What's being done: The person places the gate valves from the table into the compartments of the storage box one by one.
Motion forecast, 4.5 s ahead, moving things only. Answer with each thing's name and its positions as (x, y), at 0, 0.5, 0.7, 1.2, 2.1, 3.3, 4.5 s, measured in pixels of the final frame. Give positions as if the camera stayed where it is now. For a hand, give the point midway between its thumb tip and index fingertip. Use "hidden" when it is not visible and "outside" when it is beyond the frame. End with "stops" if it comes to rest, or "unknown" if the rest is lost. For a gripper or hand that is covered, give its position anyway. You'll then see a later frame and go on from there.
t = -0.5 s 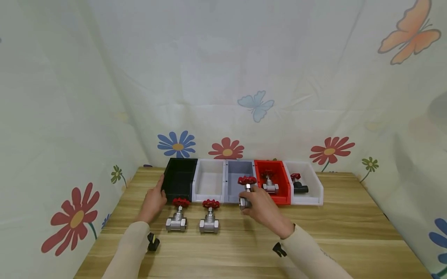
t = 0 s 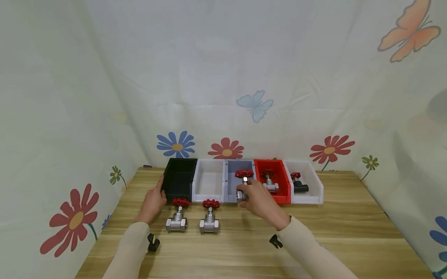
silver gate valve with red handwheel: (244, 186) (244, 180) (244, 178) (244, 173) (241, 169) (239, 173) (239, 176)
right hand: (233, 197) (232, 191) (232, 189) (231, 183) (228, 178) (228, 183) (228, 184)

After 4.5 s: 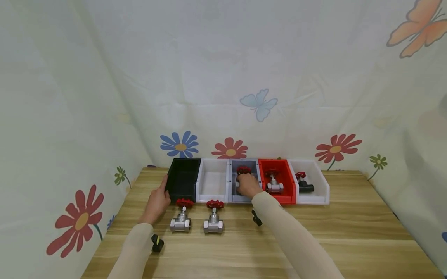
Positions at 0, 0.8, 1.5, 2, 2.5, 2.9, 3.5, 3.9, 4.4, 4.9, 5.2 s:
right hand: (232, 184) (232, 186) (233, 179) (239, 177) (252, 172) (265, 171) (283, 174) (296, 175) (307, 178) (314, 181) (318, 181)

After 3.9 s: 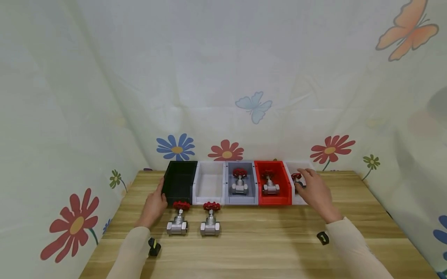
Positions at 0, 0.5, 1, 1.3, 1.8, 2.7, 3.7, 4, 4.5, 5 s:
left hand: (161, 185) (161, 185) (161, 184) (161, 184) (161, 184) (161, 184) (160, 185) (160, 185) (169, 185) (183, 190)
right hand: (291, 176) (302, 178) (310, 182) (313, 182) stops

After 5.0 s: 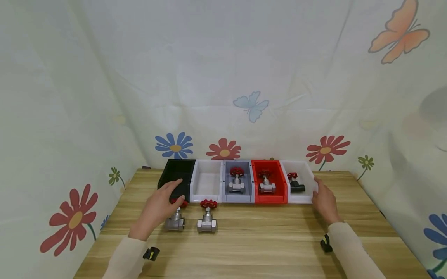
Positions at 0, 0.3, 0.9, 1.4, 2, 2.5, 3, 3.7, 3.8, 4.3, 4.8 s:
left hand: (180, 188) (188, 192) (201, 203) (209, 212) (211, 217) (210, 221) stops

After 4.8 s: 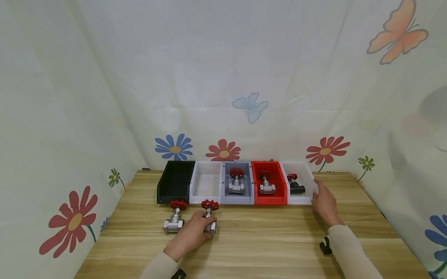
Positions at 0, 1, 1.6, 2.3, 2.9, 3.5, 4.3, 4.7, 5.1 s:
silver gate valve with red handwheel: (209, 217) (204, 204) (202, 195) (202, 186) (205, 181) (208, 178) stops
left hand: (209, 225) (205, 213) (204, 205) (203, 196) (207, 191) (209, 187) stops

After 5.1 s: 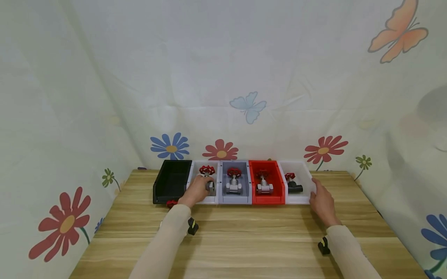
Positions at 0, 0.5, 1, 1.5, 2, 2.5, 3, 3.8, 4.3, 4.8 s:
left hand: (207, 185) (207, 185) (208, 185) (209, 186) (208, 186) (210, 184) (210, 182) (205, 188) (202, 192) (200, 196)

